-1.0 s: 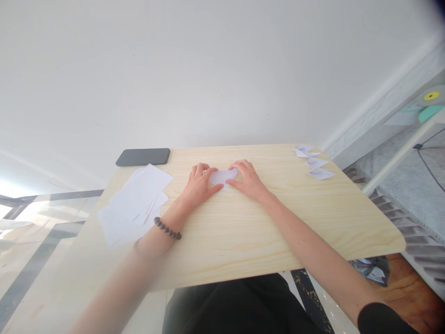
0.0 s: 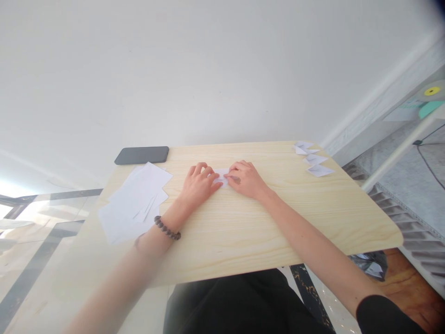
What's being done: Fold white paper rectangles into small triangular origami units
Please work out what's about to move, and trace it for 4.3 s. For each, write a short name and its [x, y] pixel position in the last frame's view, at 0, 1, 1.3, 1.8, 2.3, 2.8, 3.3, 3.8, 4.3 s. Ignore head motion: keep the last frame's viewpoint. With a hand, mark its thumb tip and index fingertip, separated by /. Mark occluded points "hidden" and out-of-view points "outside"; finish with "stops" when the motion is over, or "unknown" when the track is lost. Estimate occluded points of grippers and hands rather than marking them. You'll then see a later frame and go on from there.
left hand: [221, 183]/[221, 177] [221, 183]/[219, 178] [221, 183]/[218, 179] [219, 182]/[216, 179] [218, 184]/[214, 176] [220, 186]/[220, 174] [215, 178]/[211, 162] [218, 178]/[208, 157] [220, 179]/[213, 160]
right hand: [230, 179]/[225, 179] [230, 177]/[222, 177] [238, 174]/[231, 178] [246, 171]/[243, 178] [234, 174]/[233, 172] [233, 177]/[233, 179] [231, 173]/[231, 174] [226, 178]/[227, 176] [226, 180]/[227, 181]

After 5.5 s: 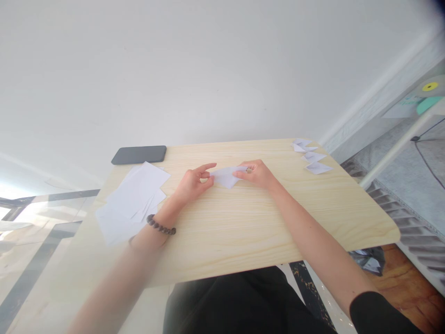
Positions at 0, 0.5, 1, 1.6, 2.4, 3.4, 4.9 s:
folded white paper: [227, 175] [224, 176] [219, 179] [219, 179] [222, 166] [217, 169] [220, 171]
left hand: [214, 178]/[215, 165] [216, 179]/[216, 167] [216, 178]/[214, 182] [215, 177]/[213, 181] [209, 169]/[212, 167] [208, 176]/[213, 174] [213, 173]/[214, 174]
right hand: [235, 174]/[237, 176] [231, 176]/[232, 177] [232, 178]/[242, 182] [238, 178]/[237, 184] [235, 165]/[233, 165] [231, 174]/[226, 175] [231, 169]/[224, 170]

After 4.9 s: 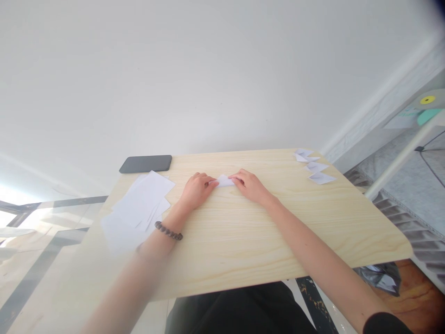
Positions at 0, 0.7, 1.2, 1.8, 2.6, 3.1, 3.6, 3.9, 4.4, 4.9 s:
left hand: [217, 183]/[218, 184] [213, 183]/[214, 183] [212, 184]/[214, 183] [211, 184]/[213, 183] [213, 184]/[215, 183] [212, 184]/[215, 182] [210, 189]/[227, 187] [210, 189]/[227, 187] [213, 187]/[221, 189] [208, 187]/[212, 192]
right hand: [235, 179]/[228, 180] [233, 179]/[229, 181] [234, 181]/[230, 183] [235, 179]/[231, 181] [223, 186]/[228, 174] [234, 183]/[230, 171] [236, 182]/[231, 173] [230, 183]/[230, 175] [231, 183]/[226, 179] [231, 183]/[227, 180]

